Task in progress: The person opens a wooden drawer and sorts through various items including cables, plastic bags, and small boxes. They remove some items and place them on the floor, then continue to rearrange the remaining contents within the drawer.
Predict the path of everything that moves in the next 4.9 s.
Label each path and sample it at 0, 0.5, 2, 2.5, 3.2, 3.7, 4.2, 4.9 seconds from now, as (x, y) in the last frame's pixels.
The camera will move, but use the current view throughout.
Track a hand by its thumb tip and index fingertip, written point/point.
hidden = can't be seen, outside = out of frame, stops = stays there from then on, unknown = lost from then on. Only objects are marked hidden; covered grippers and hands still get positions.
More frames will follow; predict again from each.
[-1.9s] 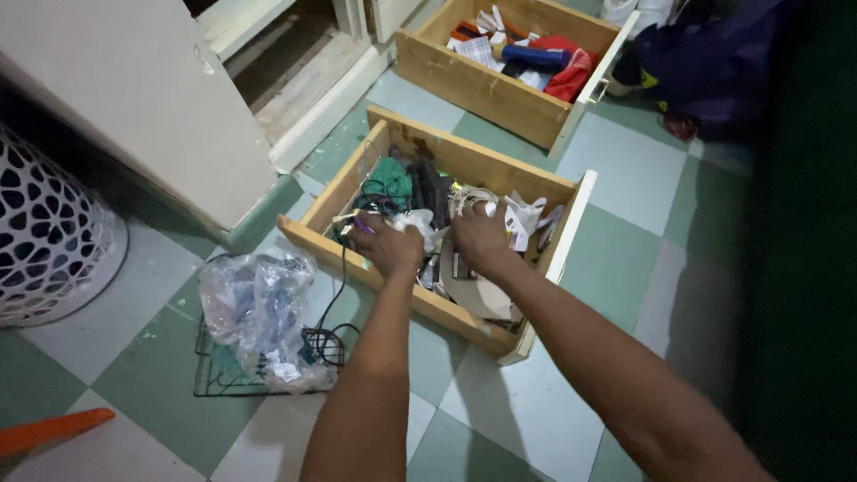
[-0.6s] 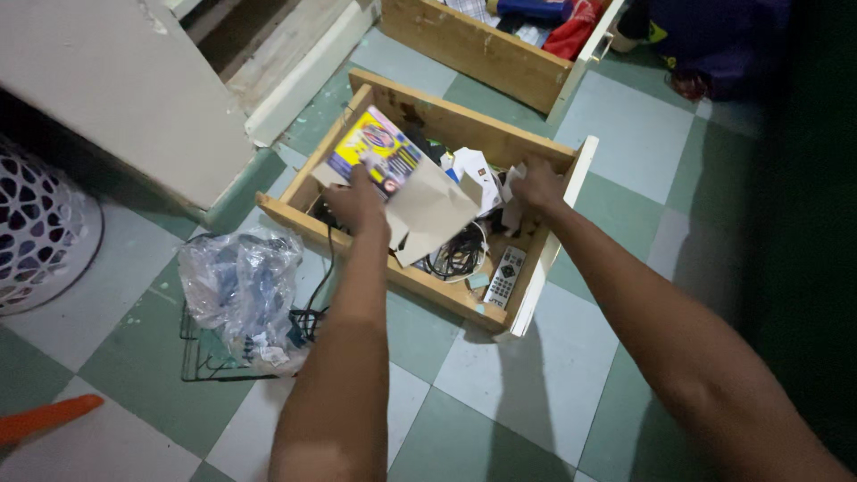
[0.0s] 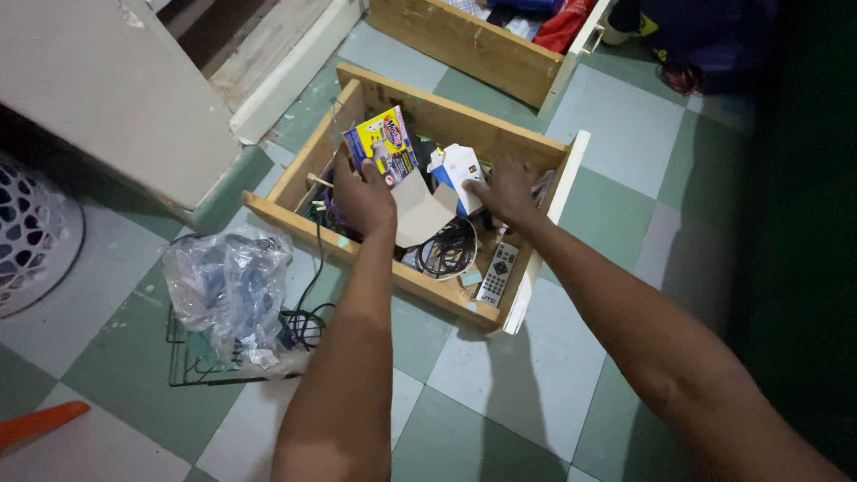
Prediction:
yellow printed cardboard packaging: (400, 177) (407, 177) (403, 180) (423, 183) (412, 163) (415, 161) (410, 142) (381, 127)
small white and blue box: (458, 177) (460, 170) (459, 183) (461, 171) (464, 153) (447, 152) (440, 144) (403, 150)
left hand: (366, 163)/(342, 143) (387, 169)/(338, 146) (365, 169)/(352, 154) (407, 169)/(384, 139) (397, 162)/(356, 141) (416, 161)/(355, 142) (432, 164)/(355, 132) (404, 144)/(369, 136)
right hand: (466, 186)/(484, 161) (462, 199)/(481, 146) (466, 186)/(478, 157) (461, 194)/(480, 154) (466, 163)/(478, 140) (450, 170)/(457, 139) (441, 164)/(457, 128) (430, 172)/(415, 143)

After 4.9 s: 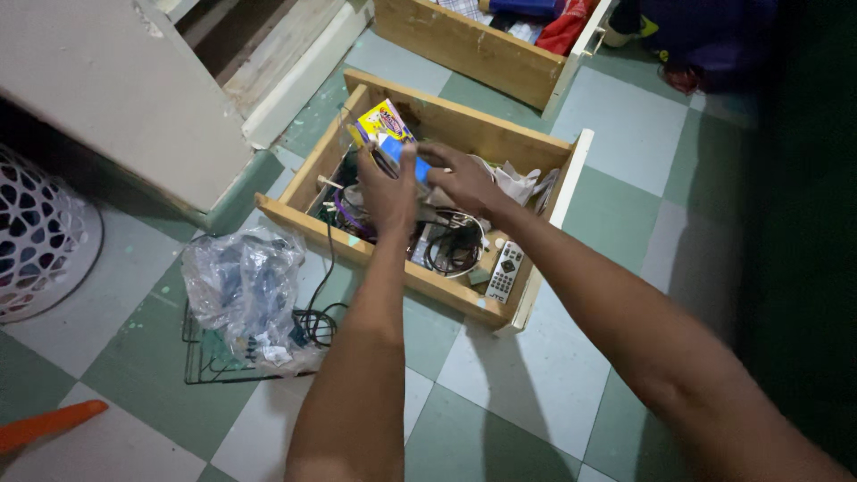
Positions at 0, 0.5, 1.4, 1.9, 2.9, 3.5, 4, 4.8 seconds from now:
yellow printed cardboard packaging: (383, 137) (386, 153) (397, 145) (405, 144) (249, 301) (223, 305) stops
small white and blue box: (404, 158) (419, 160) (421, 168) (423, 180) (237, 322) (225, 340) stops
tangled bundle of cables: (445, 242) (445, 242) (445, 242) (445, 242) (445, 242) (445, 242) (445, 242) (404, 241)
small crumpled clear plastic bag: (352, 195) (352, 195) (352, 195) (352, 195) (369, 207) (366, 215) (414, 194) (425, 169)
left hand: (404, 152)/(371, 145) (399, 169)/(377, 156) (432, 166)/(386, 151) (442, 170)/(391, 151) (257, 305)/(185, 315) (262, 267)/(226, 269) (377, 227)/(343, 215) (385, 224)/(388, 203)
right hand: (430, 179)/(416, 152) (456, 179)/(450, 169) (433, 193)/(426, 183) (446, 179)/(432, 190) (404, 226)/(400, 207) (396, 234)/(391, 188) (434, 208)/(438, 199) (435, 188)/(434, 153)

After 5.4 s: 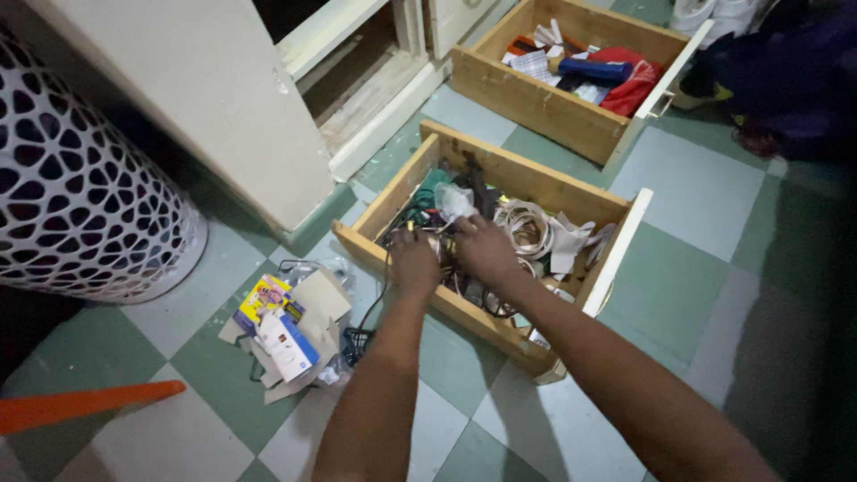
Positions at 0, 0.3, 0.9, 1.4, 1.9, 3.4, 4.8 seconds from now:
tangled bundle of cables: (453, 262) (476, 254) (465, 256) (443, 255) (446, 264) (476, 261) (489, 257)
small crumpled clear plastic bag: (454, 202) (454, 202) (434, 212) (428, 231) (432, 243) (477, 238) (477, 238)
black curling iron: (479, 191) (479, 191) (479, 191) (462, 189) (451, 199) (473, 211) (473, 211)
left hand: (433, 258)/(416, 229) (424, 244)/(416, 232) (440, 230)/(429, 211) (431, 248)/(427, 234) (419, 244)/(417, 234) (440, 239)/(396, 210) (446, 244)/(452, 230)
right hand: (462, 250)/(461, 245) (435, 259)/(424, 235) (448, 243)/(443, 240) (459, 213)/(465, 208) (469, 224)/(467, 232) (516, 224)/(528, 223) (496, 289)/(496, 228)

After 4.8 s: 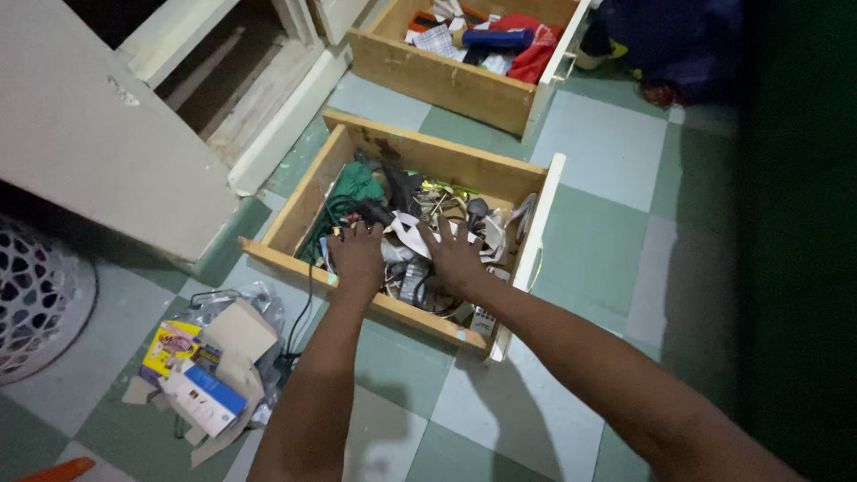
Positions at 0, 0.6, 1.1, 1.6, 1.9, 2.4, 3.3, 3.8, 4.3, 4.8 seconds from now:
tangled bundle of cables: (408, 261) (396, 281) (390, 289) (399, 283) (402, 279) (401, 282) (405, 286) (408, 281) (412, 278) (414, 276)
small crumpled clear plastic bag: (396, 249) (396, 249) (396, 249) (396, 249) (396, 249) (396, 249) (404, 250) (416, 253) (408, 267) (422, 267)
black curling iron: (378, 213) (378, 213) (378, 213) (378, 213) (378, 213) (378, 213) (366, 199) (364, 212) (350, 230) (367, 228)
coiled white cable: (453, 221) (448, 235) (441, 232) (443, 224) (430, 225) (425, 230) (406, 231) (409, 225) (411, 229) (418, 219)
left hand: (373, 245)/(377, 229) (365, 262)/(360, 232) (360, 271)/(355, 240) (359, 266)/(363, 240) (363, 266)/(371, 245) (367, 266)/(375, 245) (359, 292)/(378, 235) (371, 288)/(389, 232) (372, 276)/(394, 232) (388, 273)/(400, 217)
right hand: (431, 285)/(421, 222) (425, 301)/(407, 247) (415, 311)/(401, 249) (411, 283)/(426, 214) (421, 254)/(474, 206) (421, 240)/(482, 209) (412, 262)/(428, 214) (416, 259)/(427, 205) (427, 255)/(427, 217) (427, 245)/(431, 212)

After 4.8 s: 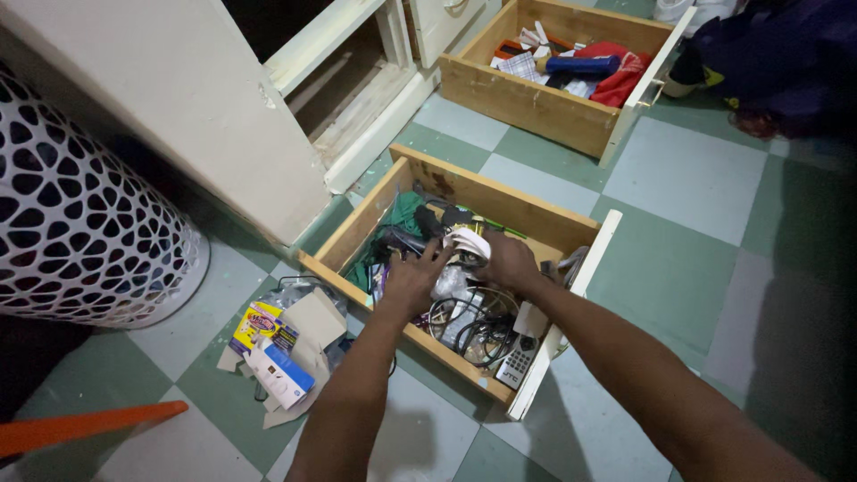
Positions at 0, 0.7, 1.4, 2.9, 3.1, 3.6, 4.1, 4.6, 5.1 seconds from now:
tangled bundle of cables: (458, 303) (451, 291) (409, 297) (313, 377) (313, 384) (317, 380) (312, 383) (305, 342) (305, 342)
small crumpled clear plastic bag: (450, 283) (444, 278) (394, 289) (301, 371) (310, 372) (316, 372) (310, 376) (290, 347) (290, 347)
black curling iron: (406, 242) (402, 215) (346, 221) (286, 324) (297, 318) (300, 313) (292, 318) (310, 304) (310, 304)
coiled white cable: (467, 246) (475, 228) (433, 221) (330, 338) (338, 342) (344, 340) (342, 352) hidden hidden
left hand: (433, 296)/(450, 243) (428, 280)/(448, 226) (370, 298)/(394, 224) (285, 381)/(309, 333) (293, 373)/(319, 338) (306, 359)/(324, 334) (295, 385)/(308, 334) (406, 285)/(391, 258) (414, 285)/(367, 243)
right hand: (474, 273)/(481, 241) (479, 259)/(485, 219) (432, 268)/(440, 222) (325, 369)/(335, 337) (333, 368)/(341, 343) (340, 362)/(354, 334) (348, 366)/(346, 332) (452, 298)/(460, 269) (496, 293)/(520, 253)

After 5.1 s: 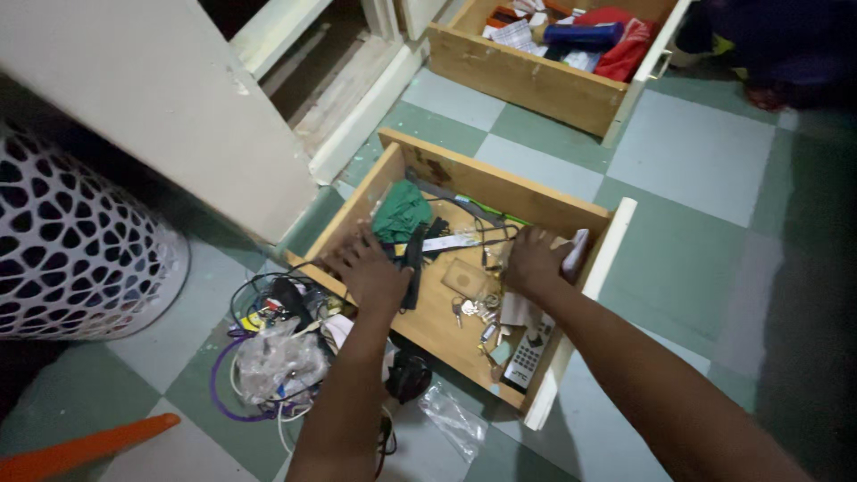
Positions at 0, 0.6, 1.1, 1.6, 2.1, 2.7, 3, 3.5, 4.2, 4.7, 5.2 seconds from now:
green cloth: (400, 212) (400, 212) (400, 212) (400, 212) (400, 212) (400, 212) (404, 232) (415, 234) (395, 226) (415, 238) (414, 247)
flat white card package: (359, 230) (374, 219) (391, 221) (396, 199) (392, 197) (414, 194) (392, 209) stops
left hand: (412, 272)/(357, 224) (403, 268)/(362, 238) (400, 265)/(375, 243) (422, 227)/(381, 190) (391, 223)/(383, 201) (406, 228)/(416, 192) (449, 253)/(430, 211) (450, 246)/(416, 200) (396, 206)/(370, 205) (392, 232)/(400, 216) (396, 247)/(400, 228)
right hand: (503, 277)/(528, 232) (524, 308)/(538, 277) (524, 312)/(531, 285) (522, 307)/(531, 279) (524, 306)/(531, 275) (530, 312)/(533, 282) stops

